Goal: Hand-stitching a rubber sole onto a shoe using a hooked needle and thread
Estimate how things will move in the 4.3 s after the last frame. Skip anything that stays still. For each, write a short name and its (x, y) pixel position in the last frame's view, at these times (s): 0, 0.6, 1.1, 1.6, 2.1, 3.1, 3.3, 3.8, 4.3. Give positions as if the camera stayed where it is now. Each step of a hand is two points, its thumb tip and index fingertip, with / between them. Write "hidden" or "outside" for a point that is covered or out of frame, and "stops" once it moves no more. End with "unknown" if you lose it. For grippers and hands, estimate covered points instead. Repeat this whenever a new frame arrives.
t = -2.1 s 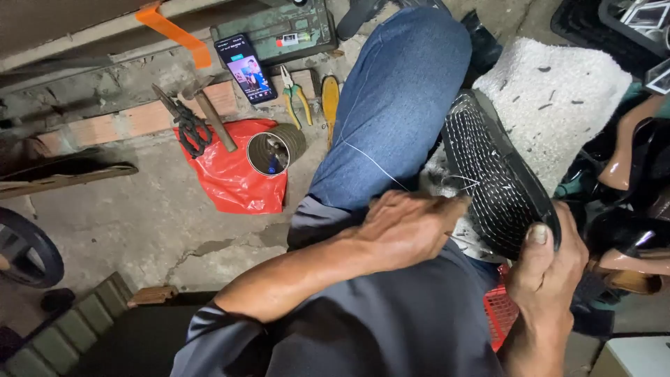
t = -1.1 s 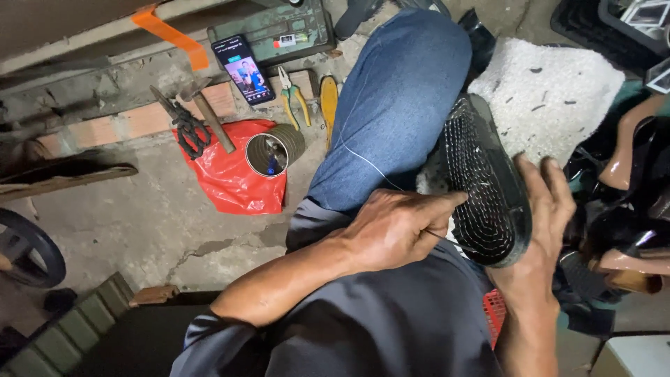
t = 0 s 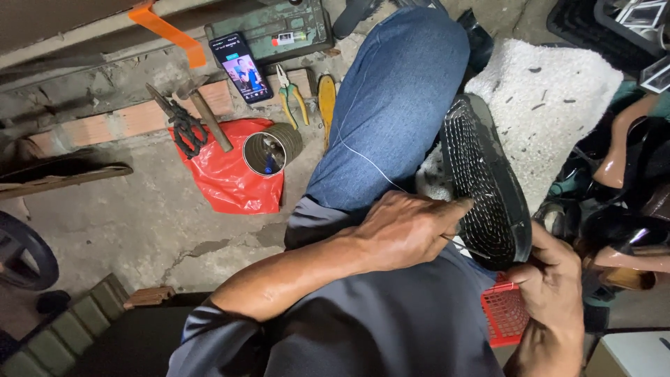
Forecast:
black shoe with white-stitched sole: (485, 182) (528, 164) (541, 165) (545, 166) (515, 167) (486, 169) (485, 168) (481, 167) (482, 155)
hooked needle with wooden handle: (447, 238) (439, 163) (516, 191) (517, 190) (450, 181) (384, 169) (372, 167) (370, 165) (369, 156)
white thread: (373, 165) (457, 161) (463, 161) (463, 163) (379, 153) (352, 146) (354, 147) (352, 144) (346, 144)
left hand: (443, 236)/(471, 201) (428, 176)/(450, 159) (467, 208)/(517, 190) (461, 207)/(517, 190) (446, 201)/(486, 177) (427, 176)/(448, 174) (445, 182)/(452, 182) (434, 182)/(446, 179) (441, 170)/(448, 166)
right hand: (518, 275)/(503, 216) (551, 220)/(538, 225) (550, 214)/(538, 235) (554, 213)/(548, 237) (509, 217)/(523, 232) (598, 199)/(592, 206) (530, 196)/(554, 166) (574, 255)/(553, 244) (503, 207)/(511, 168)

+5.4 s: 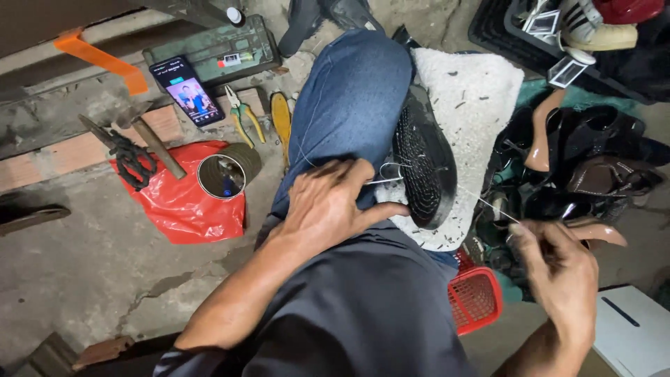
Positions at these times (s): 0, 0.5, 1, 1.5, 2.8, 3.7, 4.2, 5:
black shoe with white-stitched sole: (424, 159) (414, 152) (450, 155) (448, 153) (451, 155) (452, 156) (452, 156) (458, 149)
hooked needle with wooden handle: (372, 182) (341, 173) (394, 201) (419, 181) (429, 232) (425, 230) (425, 229) (436, 177)
white thread: (385, 170) (381, 167) (414, 176) (322, 166) (346, 164) (343, 158) (339, 159) (352, 161)
left hand: (405, 213)/(364, 179) (350, 175)/(339, 170) (393, 202)/(395, 200) (411, 166)/(419, 167) (416, 208)/(443, 176) (420, 212)/(443, 174) (410, 216)/(439, 179) (397, 207)/(431, 177)
right hand: (518, 230)/(517, 235) (566, 264)/(552, 280) (491, 214)/(481, 177) (497, 219)/(491, 226) (506, 220)/(502, 212) (474, 234)/(482, 183) (465, 229)/(473, 237) (485, 194)/(475, 203)

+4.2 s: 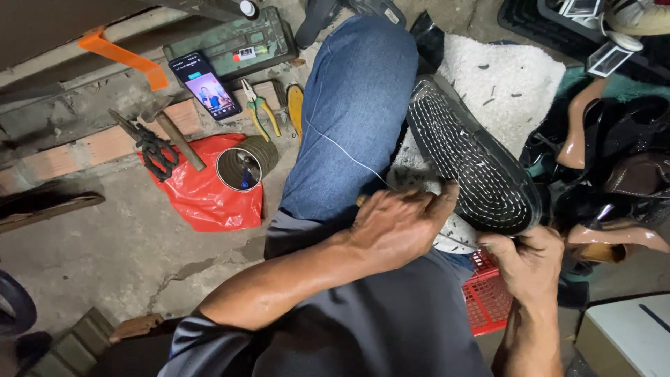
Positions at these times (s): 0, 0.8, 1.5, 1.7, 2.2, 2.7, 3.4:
black shoe with white-stitched sole: (472, 157) (479, 150) (480, 151) (474, 156) (469, 151) (433, 180) (421, 237)
hooked needle with wooden handle: (439, 234) (452, 181) (456, 179) (456, 179) (440, 174) (346, 215) hidden
white thread: (351, 158) (362, 163) (360, 162) (350, 151) (339, 144) (343, 166) (272, 300)
left hand: (423, 220)/(455, 181) (409, 211)/(445, 181) (417, 212)/(454, 182) (404, 210)/(453, 181) (420, 190)/(467, 167) (406, 219)/(412, 216) (407, 282)/(392, 282)
right hand: (483, 235)/(491, 243) (505, 199)/(495, 208) (504, 199)/(490, 194) (477, 206)/(493, 234) (467, 199)/(483, 201) (424, 241)/(451, 221) (455, 299)/(467, 246)

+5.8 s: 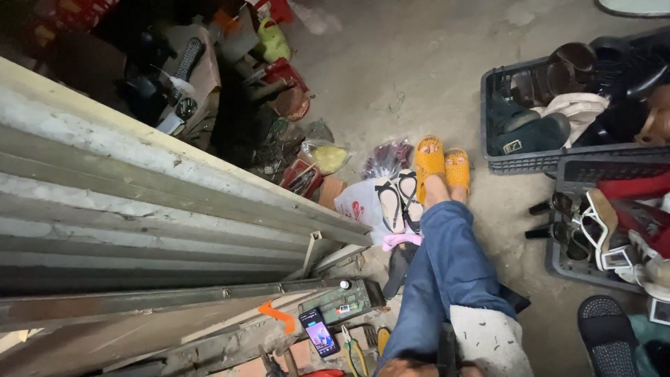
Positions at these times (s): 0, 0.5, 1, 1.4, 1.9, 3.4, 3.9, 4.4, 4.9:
black shoe with white-stitched sole: hidden (450, 350) (439, 349) (441, 356) (475, 358) (480, 361) (477, 359) stops
hooked needle with wooden handle: hidden hidden (376, 356) hidden hidden outside outside (442, 375) outside
white thread: hidden hidden (402, 355) hidden hidden (460, 374) (435, 367) (452, 370) (422, 373)

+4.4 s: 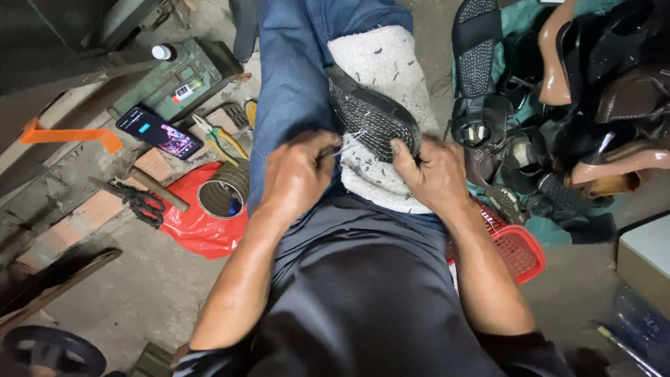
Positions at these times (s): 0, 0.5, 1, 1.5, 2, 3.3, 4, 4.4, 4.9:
black shoe with white-stitched sole: (373, 115) (372, 122) (341, 131) (347, 125) (380, 116) (391, 112) (387, 113) (384, 117) (369, 126)
hooked needle with wooden handle: (339, 150) (280, 195) (307, 179) (334, 163) (360, 159) (368, 148) (377, 144) (369, 150) hidden
white thread: (351, 140) (318, 159) (288, 153) (254, 159) (274, 154) (304, 144) (315, 141) (309, 143) (269, 157)
left hand: (334, 153)/(339, 141) (288, 200)/(299, 189) (215, 174)/(206, 149) (321, 166)/(332, 157) (348, 165)/(358, 143) (346, 177)/(366, 155) (351, 172)/(376, 154) (344, 176)/(373, 154) (329, 181)/(349, 149)
right hand: (392, 145)/(413, 172) (383, 163)/(407, 177) (474, 136)/(487, 116) (398, 162)/(395, 189) (397, 175)/(401, 156) (416, 155)/(413, 171) (417, 153)/(414, 168) (400, 164)/(414, 179) (372, 170)/(407, 175)

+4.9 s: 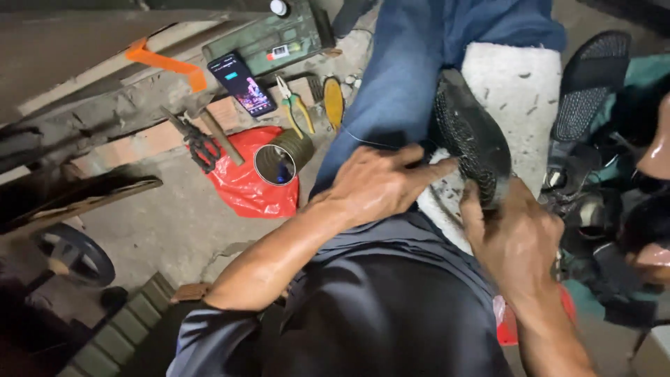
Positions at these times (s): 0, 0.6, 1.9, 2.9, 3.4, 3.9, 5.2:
black shoe with white-stitched sole: (472, 139) (458, 139) (447, 138) (480, 135) (485, 140) (477, 142) (477, 142)
hooked needle with wooden handle: hidden hidden (423, 168) (452, 173) (456, 166) (442, 186) (423, 179)
white thread: (366, 141) (356, 138) (356, 135) (388, 145) (389, 144) (393, 144) (351, 154)
left hand: (418, 183)/(454, 159) (408, 171)/(435, 154) (427, 179)/(414, 167) (473, 198)/(440, 172) (453, 176)/(457, 165) (453, 178)/(431, 189) (413, 184)/(411, 185)
right hand: (469, 187)/(504, 202) (497, 205)/(502, 191) (462, 188)/(472, 147) (488, 198)/(537, 141) (520, 190)/(512, 211) (508, 196)/(502, 210) (498, 204)/(497, 202)

